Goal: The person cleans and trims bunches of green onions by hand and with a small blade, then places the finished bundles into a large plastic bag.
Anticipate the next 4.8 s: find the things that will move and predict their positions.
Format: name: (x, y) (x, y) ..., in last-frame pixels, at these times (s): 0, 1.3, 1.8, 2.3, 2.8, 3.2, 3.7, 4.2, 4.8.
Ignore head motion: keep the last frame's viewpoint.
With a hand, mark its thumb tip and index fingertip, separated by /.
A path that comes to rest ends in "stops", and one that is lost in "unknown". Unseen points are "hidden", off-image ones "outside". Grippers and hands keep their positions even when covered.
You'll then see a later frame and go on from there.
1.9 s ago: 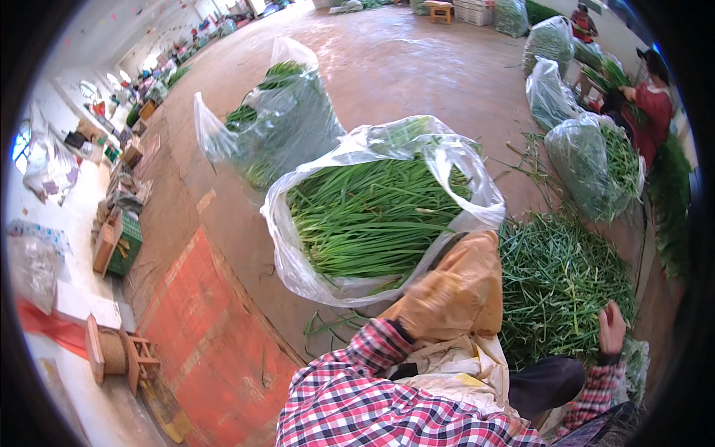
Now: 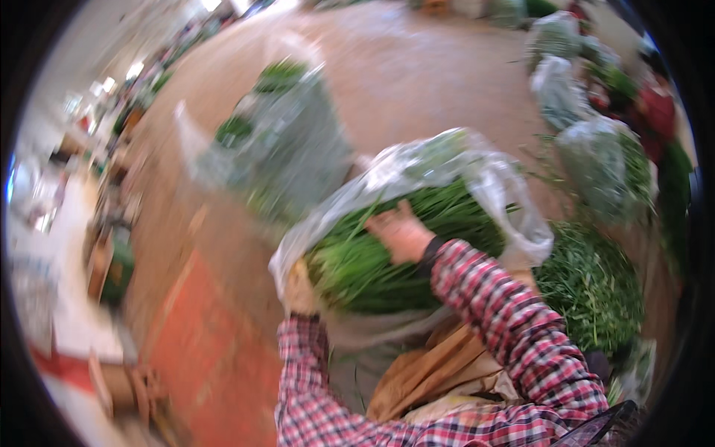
large bunch of green onions: (374, 263) (381, 260) (421, 287) (421, 281) (506, 240) (564, 227) (568, 288) (534, 357) (549, 300)
left hand: (299, 276)/(289, 264) (381, 287)/(362, 271) (440, 311)/(382, 275) (452, 306)/(417, 252) (456, 253)/(435, 212) (417, 266)/(407, 236) (555, 286)/(559, 264) (523, 306)/(536, 329) (542, 307)/(548, 318)
right hand: (384, 248)/(367, 229) (423, 278)/(408, 232) (440, 313)/(430, 274) (430, 307)/(420, 254) (484, 256)/(481, 235) (607, 222)/(597, 184) (566, 275)/(568, 251) (521, 323)/(529, 332) (528, 343)/(536, 326)

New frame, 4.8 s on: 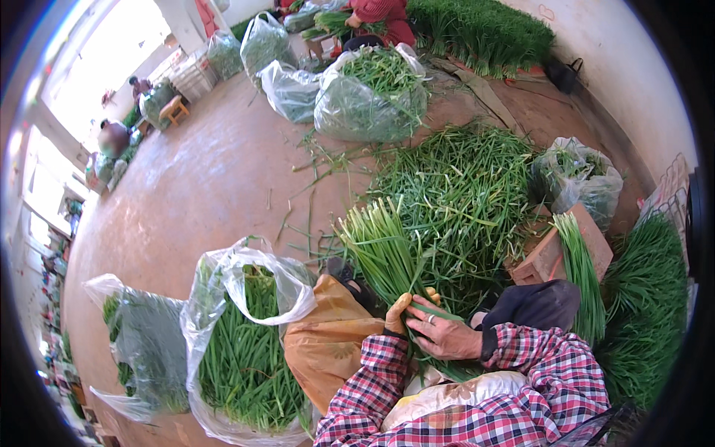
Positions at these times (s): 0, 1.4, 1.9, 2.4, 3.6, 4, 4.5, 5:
large bunch of green onions: (404, 285) (364, 359) (369, 349) (377, 345) (375, 350) (370, 344) (371, 339) (378, 338)
left hand: (404, 297)/(426, 290) (365, 402)/(374, 384) (369, 392)/(385, 379) (382, 401)/(382, 385) (363, 395)/(384, 379) (372, 395)/(382, 379) (374, 389)/(384, 372) (374, 396)/(385, 375)
right hand: (421, 340)/(412, 321) (474, 234)/(475, 229) (419, 356)/(413, 350) (423, 277)/(425, 253) (451, 247)/(454, 226) (394, 310)/(391, 294) (398, 293)/(389, 283) (456, 198)/(464, 188)

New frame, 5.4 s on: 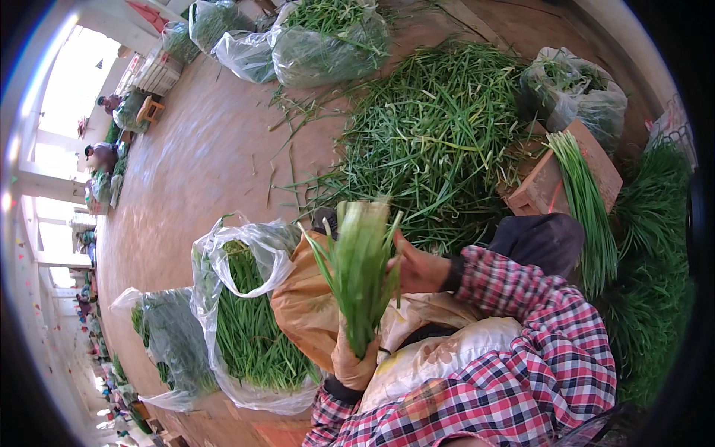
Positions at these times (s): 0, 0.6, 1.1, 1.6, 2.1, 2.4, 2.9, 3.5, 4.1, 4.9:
large bunch of green onions: (361, 279) (380, 308) (381, 300) (364, 309) (367, 313) (377, 307) (358, 304) (354, 309) (371, 305) (386, 311)
left hand: (376, 339)/(350, 311) (336, 348)/(324, 309) (377, 358)/(380, 338) (361, 366)/(365, 331) (374, 362)/(370, 334) (377, 363)/(376, 338) (346, 356)/(357, 331) (347, 355)/(359, 325) (369, 352)/(371, 331) (395, 341)/(390, 325)
right hand: (392, 241)/(363, 268) (372, 253)/(352, 270) (423, 229)/(414, 218) (395, 265)/(391, 258) (380, 268)/(376, 253) (384, 191)/(383, 180) (403, 151)/(398, 159) (390, 287)/(384, 275) (443, 177)/(437, 150) (366, 294)/(351, 272)

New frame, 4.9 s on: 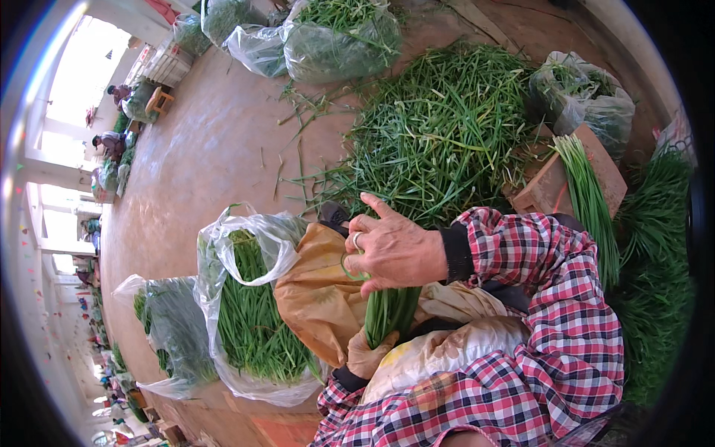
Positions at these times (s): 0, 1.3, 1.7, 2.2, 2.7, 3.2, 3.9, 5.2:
large bunch of green onions: (389, 304) (390, 285) (391, 286) (373, 283) (368, 284) (385, 282) (401, 284) (391, 286)
left hand: (396, 335)/(392, 319) (356, 316)/(375, 303) (355, 321)/(373, 307) (355, 323)/(371, 305) (353, 328)/(367, 309) (370, 331)/(376, 307) (398, 330)/(399, 309) (385, 324)/(387, 304)
right hand: (370, 285)/(357, 262) (436, 219)/(432, 198) (415, 253)/(423, 250) (436, 219)/(436, 215) (442, 231)/(431, 224) (459, 240)/(453, 234) (385, 246)/(381, 229) (473, 188)/(482, 175)

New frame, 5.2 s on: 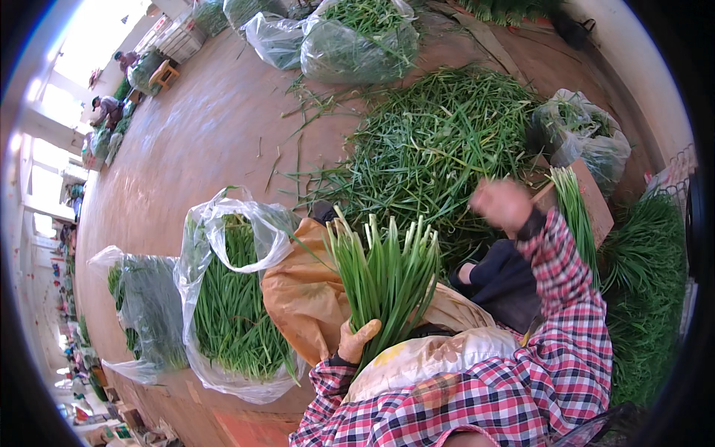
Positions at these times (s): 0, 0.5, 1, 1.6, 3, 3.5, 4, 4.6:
large bunch of green onions: (383, 288) (422, 216) (481, 199) (474, 224) (450, 235) (453, 250) (496, 253) (438, 237)
left hand: (375, 325)/(377, 307) (432, 253)/(399, 210) (481, 275)/(474, 226) (450, 249)/(441, 214) (376, 226)/(385, 218) (389, 224)/(388, 217) (272, 183)/(279, 186) (349, 203)/(393, 175)
right hand: (473, 202)/(482, 192) (416, 242)/(406, 223) (473, 187)/(461, 181) (472, 239)/(454, 225) (463, 252)/(431, 253) (468, 278)/(441, 259) (512, 281)/(487, 273) (438, 269)/(462, 223)

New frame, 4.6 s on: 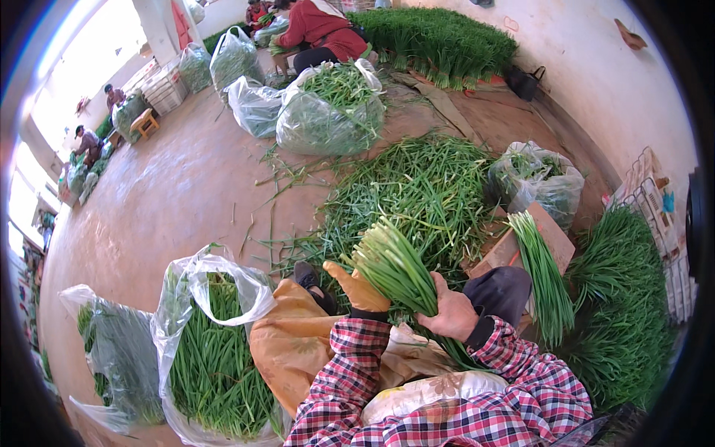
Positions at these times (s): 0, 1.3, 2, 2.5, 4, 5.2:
large bunch of green onions: (416, 288) (397, 319) (412, 324) (403, 316) (530, 254) (523, 243)
small bunch of trimmed green onions: (544, 275) (544, 275) (544, 275) (544, 275) (537, 257) (531, 240)
left hand: (335, 261)/(373, 234) (320, 289)/(344, 253) (323, 278)/(347, 255) (326, 284)/(338, 263) (522, 270)/(520, 273) (542, 289)/(542, 289)
right hand: (419, 317)/(436, 273) (347, 290)/(352, 282) (351, 297)/(355, 282) (334, 267)/(352, 262) (544, 249)/(548, 238) (521, 252)/(530, 230)

